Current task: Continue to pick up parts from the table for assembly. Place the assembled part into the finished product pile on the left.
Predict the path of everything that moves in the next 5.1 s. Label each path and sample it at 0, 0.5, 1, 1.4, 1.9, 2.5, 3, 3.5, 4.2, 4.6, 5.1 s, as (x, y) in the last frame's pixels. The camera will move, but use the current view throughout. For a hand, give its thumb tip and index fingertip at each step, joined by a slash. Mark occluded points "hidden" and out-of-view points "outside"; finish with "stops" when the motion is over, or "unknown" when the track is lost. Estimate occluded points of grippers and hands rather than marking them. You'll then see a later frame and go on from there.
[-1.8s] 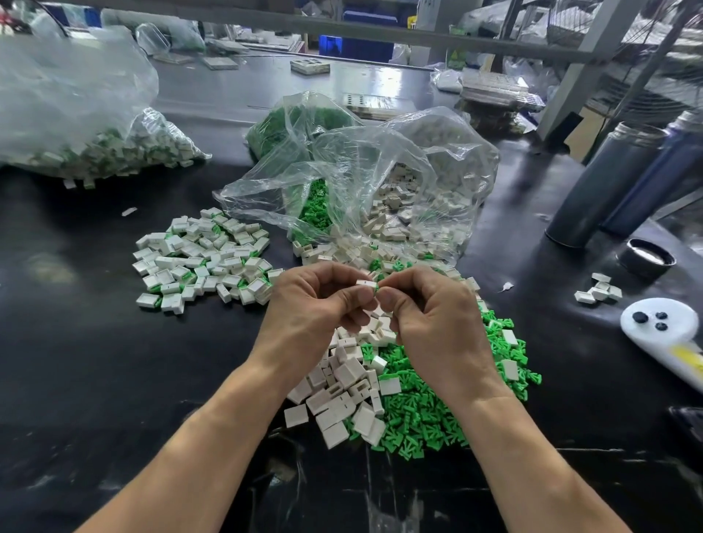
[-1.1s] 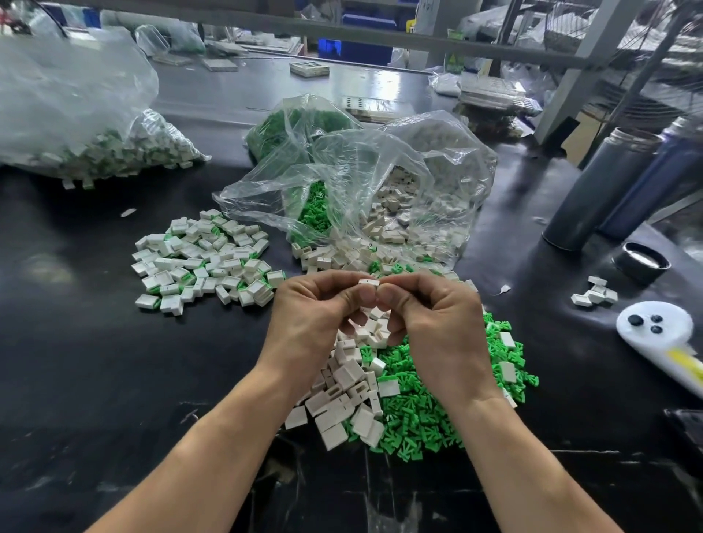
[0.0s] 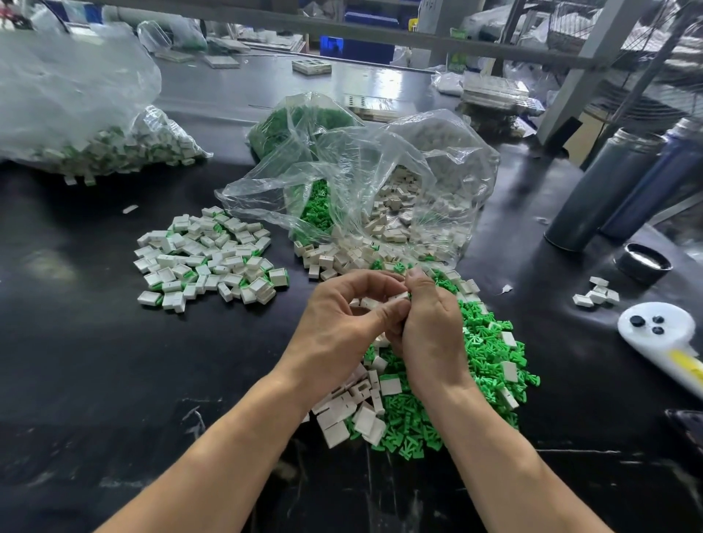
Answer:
white housing with green insert: (402, 296) (402, 295) (401, 293) (374, 277) (326, 274) (280, 271) hidden hidden hidden hidden hidden
white plastic housing: hidden hidden hidden hidden hidden hidden hidden (351, 278) (372, 282) (370, 287) (367, 282)
left hand: (407, 303)/(404, 298) (407, 304)/(406, 298) (404, 302)/(401, 296) (380, 286)/(372, 275) (350, 291)/(342, 277) (282, 274)/(278, 256) (359, 304)/(353, 295) (355, 280)/(349, 273) (373, 287)/(375, 276) (372, 292)/(373, 281) (371, 290)/(369, 280)
right hand: (412, 263)/(370, 284) (414, 263)/(368, 276) (415, 254)/(369, 280) (382, 275)/(378, 283) (399, 271)/(396, 289) (418, 279)/(422, 296) (431, 303)/(429, 305) (415, 305)/(422, 315) (384, 285)/(384, 271) (380, 294)/(376, 280) (383, 287)/(382, 285)

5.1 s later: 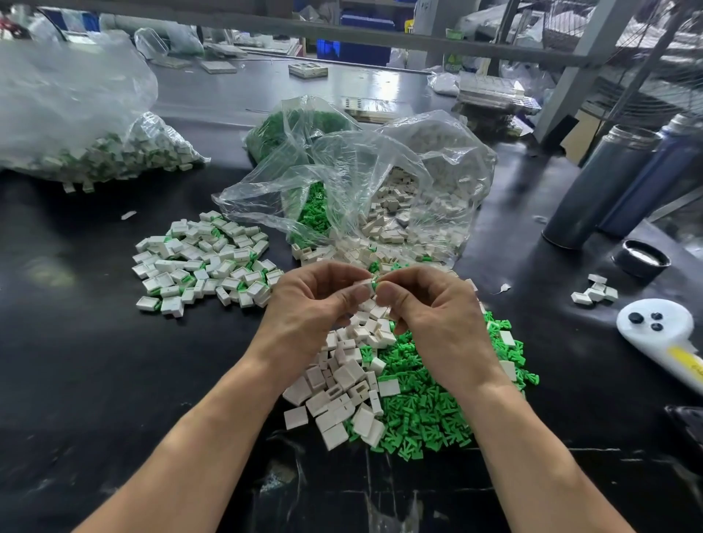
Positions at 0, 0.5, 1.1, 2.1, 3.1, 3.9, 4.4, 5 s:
white plastic housing: (364, 284) (364, 289) (366, 291) (398, 296) (399, 297) (400, 292) (369, 284) (270, 267)
green plastic insert: (375, 284) (373, 289) (372, 290) (409, 298) hidden (409, 293) (376, 277) hidden
left hand: (367, 292)/(366, 281) (363, 296)/(368, 291) (362, 301)/(371, 296) (399, 305)/(397, 295) (402, 305)/(405, 298) (404, 302)/(403, 295) (381, 293)/(373, 276) (271, 272)/(265, 254)
right hand: (379, 288)/(379, 286) (375, 296)/(374, 296) (374, 295)/(372, 294) (406, 252)/(367, 298) (406, 264)/(368, 273) (416, 251)/(373, 281) (380, 273)/(379, 281) (395, 274)/(395, 286)

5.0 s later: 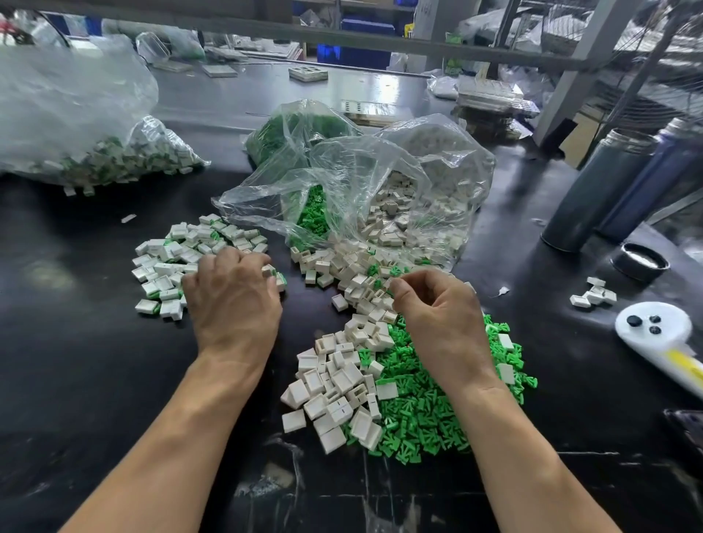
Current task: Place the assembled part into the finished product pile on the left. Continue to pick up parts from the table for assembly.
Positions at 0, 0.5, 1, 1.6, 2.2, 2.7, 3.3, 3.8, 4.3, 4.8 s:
white plastic housing: (339, 302) (339, 302) (335, 298) (352, 277) (364, 284) (362, 286) (362, 283) (366, 293) (365, 286) (386, 292)
green plastic insert: hidden hidden hidden hidden (377, 281) (371, 286) (372, 283) (372, 292) (372, 287) (397, 295)
left hand: (270, 276)/(264, 258) (343, 299)/(341, 278) (347, 305)/(336, 290) (357, 289)/(356, 270) (370, 297)/(363, 282) (372, 298)/(362, 282) (368, 289)/(366, 278) (363, 300)/(368, 292) (366, 293)/(367, 286) (387, 301)/(390, 296)
right hand: (393, 278)/(393, 289) (422, 300)/(418, 302) (416, 310)/(424, 314) (426, 290)/(420, 294) (383, 283)/(380, 276) (373, 290)/(370, 283) (376, 287)/(375, 286) (372, 300)/(371, 296) (377, 290)/(369, 281) (401, 260)/(362, 312)

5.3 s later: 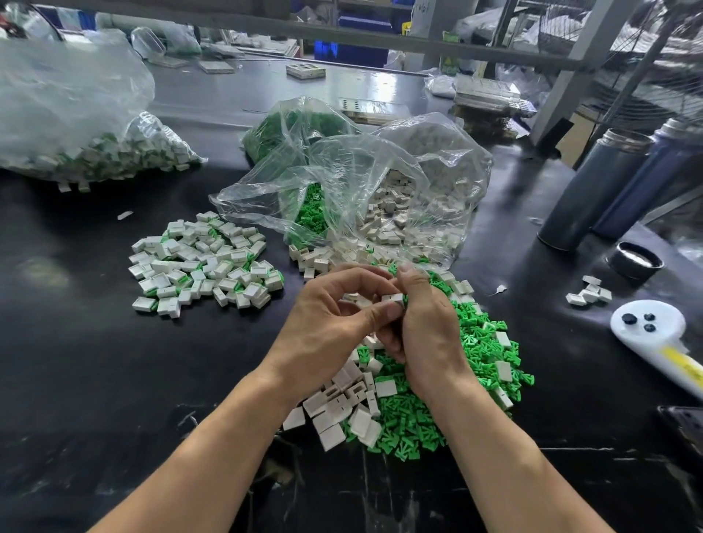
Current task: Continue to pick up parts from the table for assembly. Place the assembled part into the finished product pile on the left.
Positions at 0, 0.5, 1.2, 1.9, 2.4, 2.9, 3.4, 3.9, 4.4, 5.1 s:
white plastic housing: (394, 298) (395, 296) (393, 294) (394, 294) (394, 295) (361, 274) (364, 277) (316, 277) (277, 277) hidden
green plastic insert: (405, 299) hidden hidden hidden hidden (373, 270) (373, 271) (326, 272) (286, 273) hidden
left hand: (397, 307)/(395, 298) (398, 303)/(399, 293) (398, 300)/(399, 295) (399, 303)/(398, 299) (398, 303)/(398, 298) (373, 282)/(367, 276) (375, 287)/(367, 273) (380, 293)/(373, 281) (287, 274)/(279, 264) (325, 289)/(327, 280)
right hand: (403, 260)/(359, 288) (405, 267)/(364, 286) (406, 266)/(363, 290) (406, 265)/(365, 288) (405, 264)/(359, 282) (388, 264)/(381, 270) (379, 274)/(378, 280) (380, 280)/(378, 290) (387, 277)/(386, 290) (422, 284)/(420, 292)

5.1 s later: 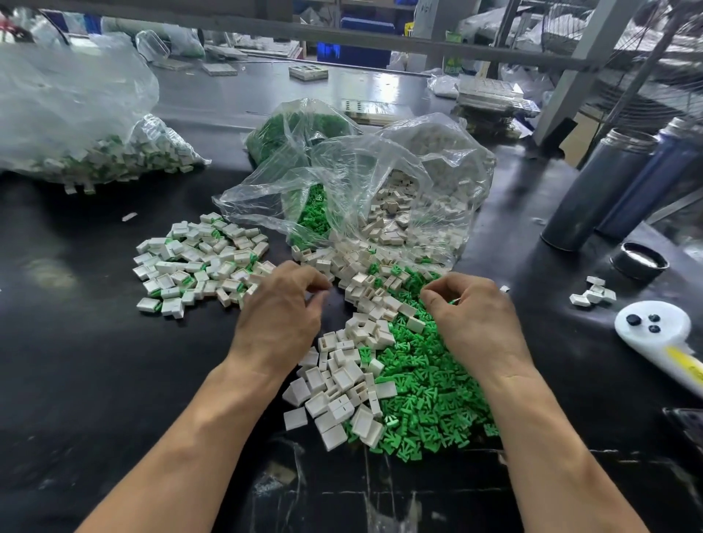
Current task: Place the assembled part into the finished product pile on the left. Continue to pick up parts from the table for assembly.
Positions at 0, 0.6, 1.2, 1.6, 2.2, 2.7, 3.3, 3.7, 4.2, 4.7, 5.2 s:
green plastic insert: hidden hidden hidden hidden (381, 278) (379, 281) (376, 281) (374, 282) (372, 287) (376, 295) (374, 286)
left hand: (328, 290)/(329, 281) (362, 318)/(359, 320) (349, 287)/(353, 279) (365, 299)/(363, 275) (361, 285)/(368, 285) (375, 294)/(369, 273) (372, 291)/(375, 274) (371, 286)/(370, 269) (367, 293)/(368, 286) (365, 303)/(371, 294) (369, 292)/(370, 286)
right hand: (424, 285)/(422, 293) (417, 320)/(423, 318) (422, 318)/(429, 322) (418, 283)/(419, 287) (392, 276)/(386, 273) (386, 275)/(383, 291) (380, 282)/(378, 290) (375, 286)/(376, 286) (374, 293)/(374, 290) (376, 302)/(376, 298) (381, 287)/(373, 291)

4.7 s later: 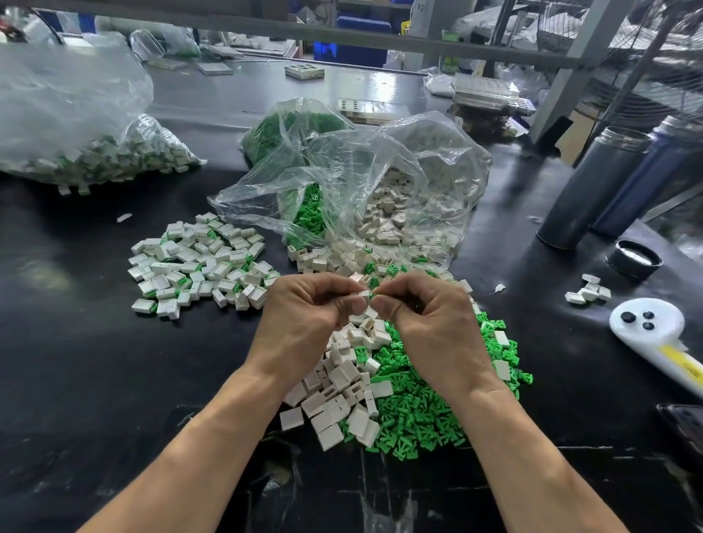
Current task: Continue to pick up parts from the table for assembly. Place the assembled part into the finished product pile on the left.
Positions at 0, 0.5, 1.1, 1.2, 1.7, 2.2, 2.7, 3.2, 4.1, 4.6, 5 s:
white plastic housing: (364, 295) (362, 285) (393, 294) (395, 292) (397, 299) (398, 299) (388, 287) (365, 285) hidden hidden hidden
green plastic insert: (371, 295) (369, 286) (388, 292) (392, 293) (409, 300) (404, 294) (398, 288) (375, 277) hidden hidden hidden
left hand: (361, 302)/(367, 293) (365, 291)/(365, 285) (393, 304)/(393, 294) (394, 302)/(393, 294) (403, 310)/(402, 297) (401, 310)/(400, 297) (394, 297)/(391, 291) (377, 293)/(367, 278) (277, 287)/(277, 280) (341, 303)/(340, 301) (364, 310)/(359, 312)
right hand: (372, 301)/(371, 297) (376, 287)/(368, 290) (402, 264)/(363, 287) (403, 259)/(367, 292) (402, 264)/(373, 293) (401, 267)/(376, 298) (414, 250)/(373, 299) (379, 278)/(376, 281) (408, 275)/(404, 292) (427, 298)/(419, 298) (412, 305)/(411, 312)

